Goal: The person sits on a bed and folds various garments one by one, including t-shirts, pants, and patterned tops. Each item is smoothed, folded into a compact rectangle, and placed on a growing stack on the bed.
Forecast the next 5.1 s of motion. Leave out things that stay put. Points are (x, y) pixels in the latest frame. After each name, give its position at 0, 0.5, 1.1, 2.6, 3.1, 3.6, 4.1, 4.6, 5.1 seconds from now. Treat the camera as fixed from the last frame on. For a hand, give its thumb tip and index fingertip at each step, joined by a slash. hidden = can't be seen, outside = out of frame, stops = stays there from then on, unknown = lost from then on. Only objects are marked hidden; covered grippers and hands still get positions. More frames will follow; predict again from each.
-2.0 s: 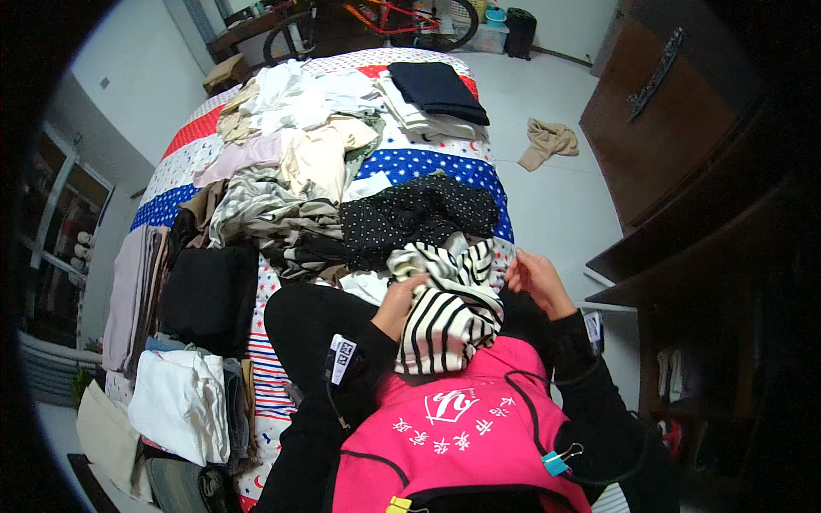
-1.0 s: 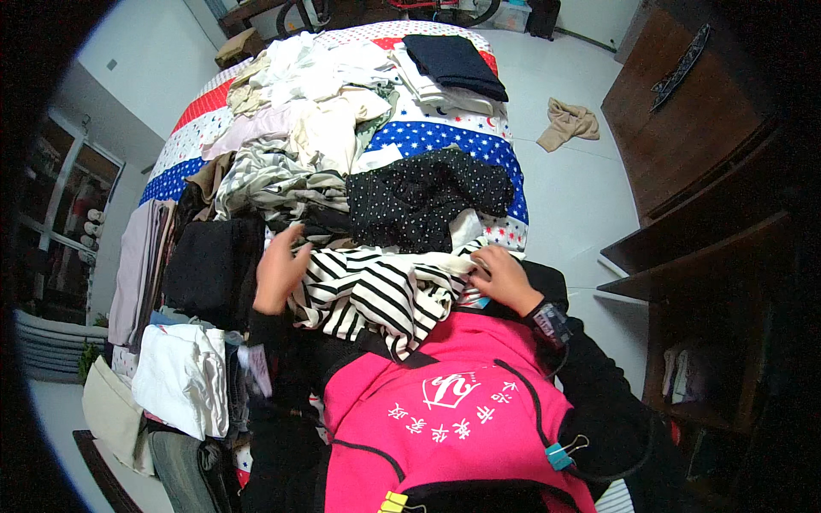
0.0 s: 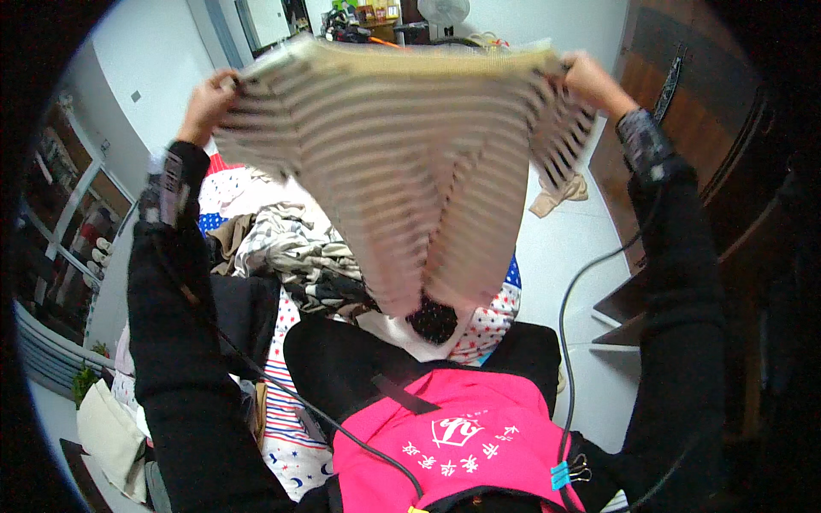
black and white striped top: (417, 167) (402, 213) (417, 264) (386, 178) (412, 126) (418, 312) (432, 262) (434, 249) (502, 210)
left hand: (233, 85)/(242, 78) (299, 311)/(298, 298) (333, 275)/(338, 279) (294, 66)/(295, 52) (309, 139)/(306, 120) (386, 406)/(390, 392) (383, 237)/(371, 232) (400, 263)/(385, 246) (401, 253)/(405, 251)
right hand: (547, 76)/(551, 71) (540, 263)/(534, 244) (501, 239)/(486, 247) (483, 98)/(487, 94) (530, 123)/(527, 115) (512, 367)/(506, 361) (494, 264)/(486, 266) (415, 299)/(424, 256) (538, 164)/(518, 170)

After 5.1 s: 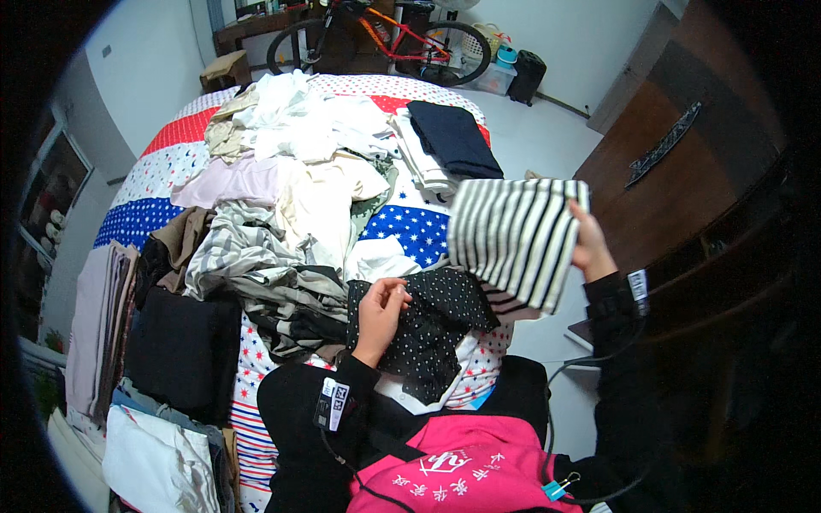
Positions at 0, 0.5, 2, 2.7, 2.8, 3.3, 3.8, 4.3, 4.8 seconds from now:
black and white striped top: (516, 241) (505, 140) (448, 153) stops
black polka dot top: (430, 321) (430, 321) (439, 352) (551, 379) (553, 371) (423, 332) (437, 333) (531, 356) (586, 349)
left hand: (399, 288)/(403, 284) (413, 294)/(414, 290) (394, 330)/(394, 304) (486, 404)/(487, 359) (478, 394)/(487, 369) (361, 310)/(331, 289) (370, 309)/(368, 301) (398, 215)/(394, 222) (515, 147)/(466, 108)
right hand: (570, 200)/(545, 201) (489, 81)/(500, 94) (499, 342)/(497, 337) (631, 337)/(613, 323) (643, 326)/(626, 301) (520, 303)/(511, 295) (449, 422)/(454, 406) (635, 308)/(642, 292) (696, 257)/(693, 218)

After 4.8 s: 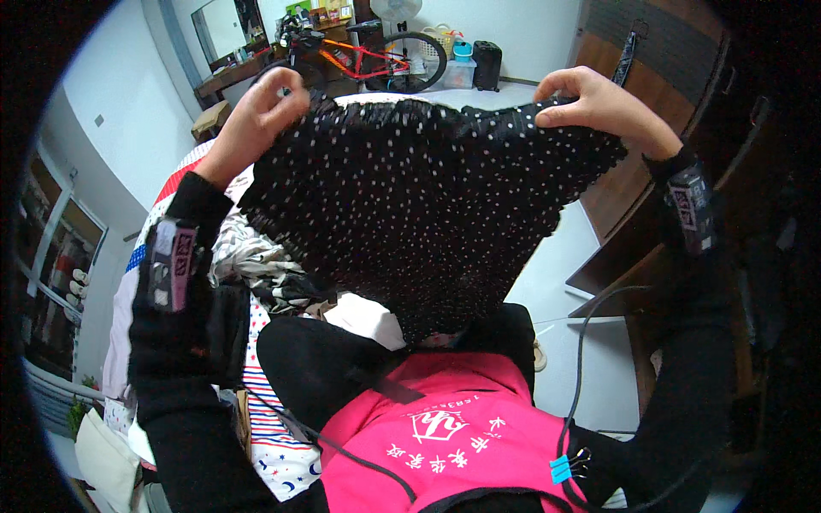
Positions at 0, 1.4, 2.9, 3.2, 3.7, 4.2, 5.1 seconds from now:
black polka dot top: (430, 205) (407, 219) (415, 198) (352, 131) (360, 284) (365, 289) (369, 286)
left hand: (310, 105)/(302, 100) (221, 171)/(234, 145) (316, 72)/(328, 54) (285, 21)/(283, 9) (366, 397)/(374, 383) (342, 361)/(360, 357) (359, 370)/(358, 362)
right hand: (537, 116)/(540, 95) (571, 127)/(580, 123) (441, 44)/(430, 40) outside (458, 371)/(446, 363) (446, 349)/(439, 346) (427, 352)/(422, 346)

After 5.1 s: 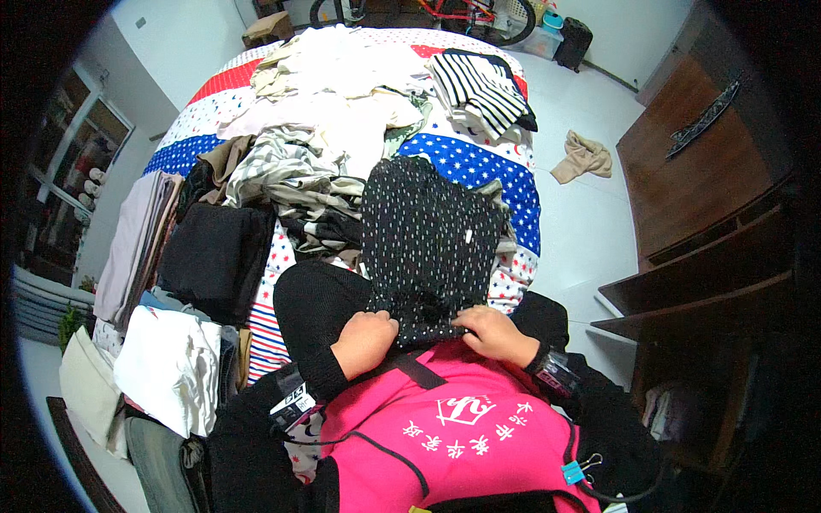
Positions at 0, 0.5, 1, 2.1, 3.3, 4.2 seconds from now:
black polka dot top: (426, 250) (427, 219) (450, 196) (492, 83) stops
white collared shirt: (425, 276) (425, 276) (425, 276) (425, 276) (425, 276) (483, 280)
left hand: (387, 339)/(388, 329) (379, 194)/(375, 188) (366, 188)/(368, 186) (381, 192)/(383, 194) (395, 216)/(393, 215) (469, 304)/(472, 282)
right hand: (465, 336)/(461, 327) (458, 235)/(462, 205) (473, 194)/(459, 195) (389, 129)/(397, 117) (448, 269)/(443, 234) (528, 274)/(507, 269)

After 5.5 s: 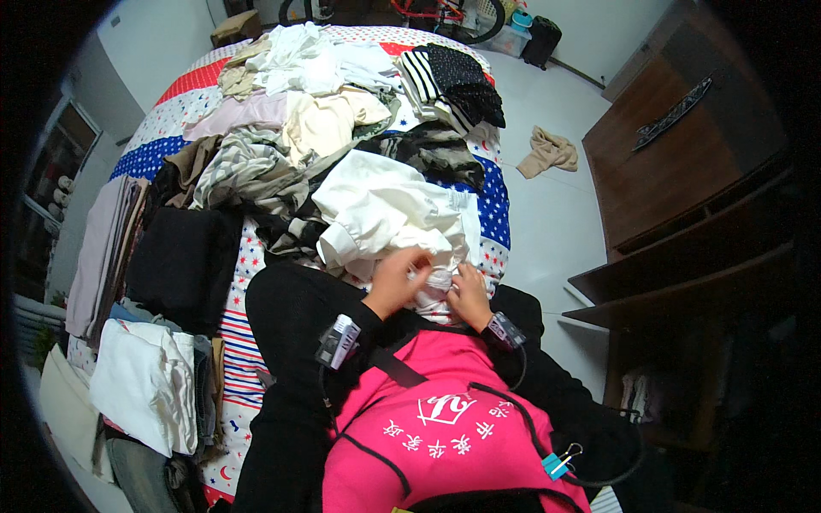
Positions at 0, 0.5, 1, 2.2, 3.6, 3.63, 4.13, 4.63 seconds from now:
white collared shirt: (398, 224) (423, 275) (403, 268) (417, 269) (486, 303) (488, 304) (536, 126) (581, 101)
left hand: (426, 273)/(427, 249) (422, 277)/(436, 266) (374, 243)/(404, 237) (410, 255)/(412, 235) (387, 283)/(386, 292) (385, 285)/(383, 293) outside outside
right hand: (446, 288)/(452, 276) (468, 304)/(462, 273) (442, 334)/(450, 290) (470, 269)/(472, 255) (592, 270)/(587, 269) (590, 270)/(584, 269) (649, 1)/(644, 2) (669, 16)/(676, 21)

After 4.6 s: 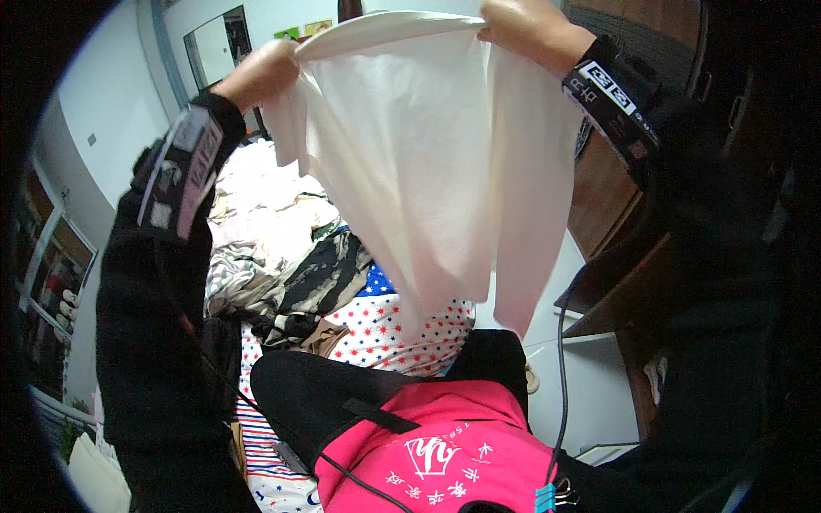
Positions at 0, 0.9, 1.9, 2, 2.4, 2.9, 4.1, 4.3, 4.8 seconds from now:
white collared shirt: (430, 160) (362, 144) (370, 215) (342, 231) (283, 227) (257, 241) (354, 130) (371, 160) (359, 111)
left hand: (298, 63)/(303, 67) (271, 53)/(265, 48) (337, 105)/(359, 35) (293, 106)/(291, 77) (211, 105)/(204, 97) (187, 114)/(187, 102) (195, 101)/(200, 78) (243, 109)/(254, 98) (239, 65)/(242, 63)
right hand: (494, 30)/(504, 29) (421, 18)/(428, 24) (316, 75)/(305, 73) (330, 133)/(310, 112) (392, 253)/(401, 243) (336, 376)/(335, 364) (554, 57)/(543, 68) (544, 89)/(541, 98) (537, 86)/(533, 87)

